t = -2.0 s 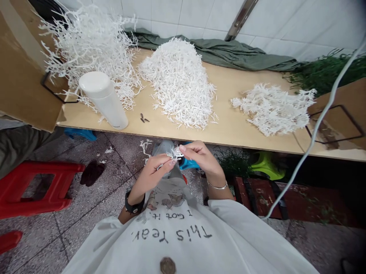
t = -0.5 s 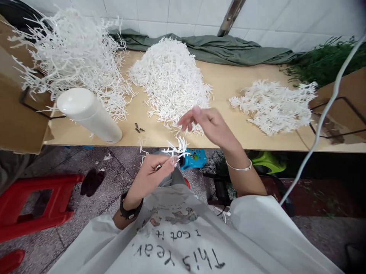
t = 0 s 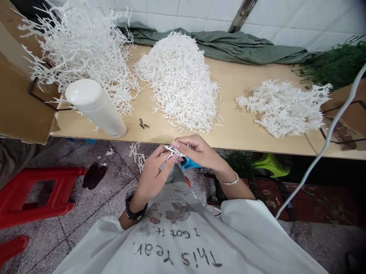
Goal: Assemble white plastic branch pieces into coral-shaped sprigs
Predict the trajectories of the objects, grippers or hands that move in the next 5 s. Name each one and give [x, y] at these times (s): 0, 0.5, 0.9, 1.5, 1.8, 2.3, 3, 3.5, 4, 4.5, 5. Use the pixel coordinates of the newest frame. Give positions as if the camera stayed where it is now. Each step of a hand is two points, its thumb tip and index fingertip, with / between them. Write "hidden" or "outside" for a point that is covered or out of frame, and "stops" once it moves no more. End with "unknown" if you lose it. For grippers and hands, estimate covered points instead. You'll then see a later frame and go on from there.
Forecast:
white plastic branch sprig: [170, 153] [184, 168] [174, 163] [177, 168] [172, 169] [183, 183] [171, 185] [172, 187] [189, 167] [177, 173] [164, 165]
left hand: [176, 157]/[179, 163] [180, 163]/[181, 170] [170, 159]/[177, 162] [173, 156]/[176, 168] [167, 158]/[171, 174] [150, 148]/[156, 163] [132, 147]/[140, 154] [140, 154]/[167, 152] [152, 161]/[159, 169] [168, 160]/[169, 163] [157, 154]/[165, 159]
right hand: [173, 149]/[183, 159] [188, 141]/[185, 156] [207, 94]/[212, 94] [183, 157]/[194, 170] [191, 147]/[192, 168] [214, 110]/[210, 119] [187, 175]/[176, 160] [171, 180]/[171, 180] [189, 159]/[190, 169] [190, 162]/[189, 181] [179, 185]/[174, 167]

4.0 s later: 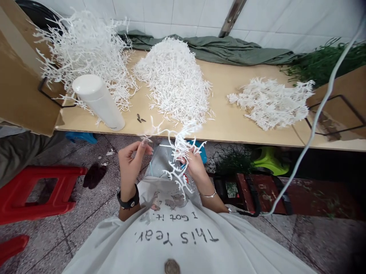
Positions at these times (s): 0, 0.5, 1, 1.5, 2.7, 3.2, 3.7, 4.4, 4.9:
white plastic branch sprig: [179, 151] [169, 156] [157, 150] [161, 146] [175, 164] [180, 156] [156, 160] [160, 142] [161, 142]
left hand: [146, 143]/[152, 153] [160, 143]/[162, 147] [150, 137]/[158, 144] [162, 141]/[159, 150] [163, 147]/[157, 156] [164, 142]/[167, 146] [138, 143]/[135, 151] [132, 122]/[141, 131] [154, 139]/[158, 124]
right hand: [179, 144]/[182, 155] [179, 145]/[181, 165] [171, 168]/[167, 155] [162, 165]/[172, 153] [186, 149]/[195, 164] [194, 141]/[209, 154] [306, 97]/[277, 132] [196, 86]/[195, 90] [175, 144]/[174, 134]

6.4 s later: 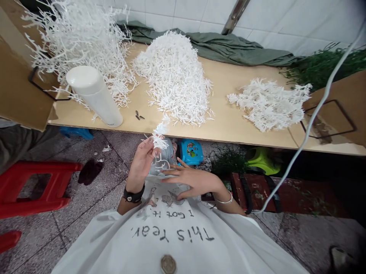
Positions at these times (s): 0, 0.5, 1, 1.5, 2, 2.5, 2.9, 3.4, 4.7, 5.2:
white plastic branch sprig: [160, 142] [155, 141] [150, 140] [153, 134] [123, 139] [144, 134] [151, 137] [159, 145] [154, 133] [146, 135]
left hand: [153, 139]/[154, 144] [150, 140]/[152, 138] [148, 137]/[150, 135] [157, 141]/[160, 137] [118, 139]/[126, 138] [138, 132]/[147, 144] [147, 134]/[156, 128] [150, 140]/[155, 142] [152, 132]/[156, 129] unknown
right hand: [178, 198]/[162, 181] [153, 173]/[153, 160] [164, 169]/[170, 166] [161, 150]/[166, 151] [268, 126]/[242, 139] [183, 112]/[178, 117] [158, 143]/[166, 154] [196, 134]/[187, 154] [159, 136]/[161, 144] [159, 135]/[153, 150]

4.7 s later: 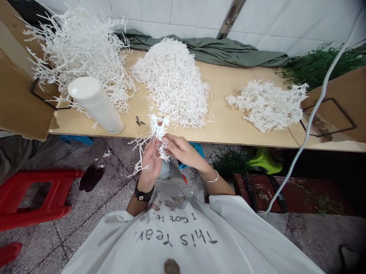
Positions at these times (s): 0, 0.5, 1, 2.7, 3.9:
white plastic branch sprig: [156, 140] [148, 143] [144, 143] [106, 170] [141, 127]
right hand: [162, 144]/[164, 150] [161, 142]/[156, 157] [160, 144]/[158, 146] [266, 80]/[268, 104] [156, 141]/[159, 143]

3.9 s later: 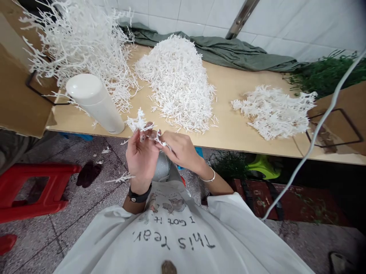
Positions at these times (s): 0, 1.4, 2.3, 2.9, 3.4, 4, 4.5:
white plastic branch sprig: [143, 131] [145, 133] [172, 155] [154, 148] [162, 147] [157, 149] [155, 155]
left hand: [136, 130]/[139, 139] [142, 131]/[145, 128] [174, 149]/[164, 162] [152, 135]/[153, 146] [169, 144]/[170, 161] [158, 144]/[165, 153] [158, 143]/[166, 144]
right hand: [158, 147]/[161, 148] [169, 135]/[170, 130] [211, 152]/[214, 166] [201, 100]/[205, 91] [200, 129]/[179, 136] [175, 144]/[168, 134] [171, 152]/[178, 162]

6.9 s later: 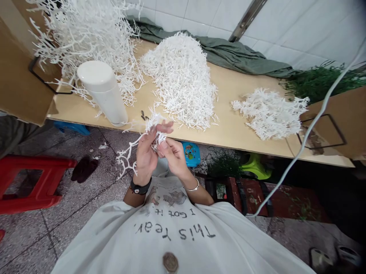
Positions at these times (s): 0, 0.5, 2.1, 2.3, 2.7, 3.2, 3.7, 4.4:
white plastic branch sprig: [149, 137] [146, 145] [157, 134] [158, 139] [163, 142] [154, 142] [159, 145] [165, 152]
left hand: [156, 128]/[163, 132] [146, 129]/[148, 142] [165, 126]/[174, 121] [169, 128]/[176, 127] [167, 135]/[172, 136] [160, 132]/[167, 136] [178, 141]/[182, 148] [171, 148]/[164, 161]
right hand: [161, 143]/[164, 155] [208, 142]/[193, 162] [165, 139]/[166, 144] [168, 140]/[168, 144] [185, 147]/[185, 157] [211, 115]/[209, 112] [190, 117]/[176, 114] [175, 145]/[180, 158]

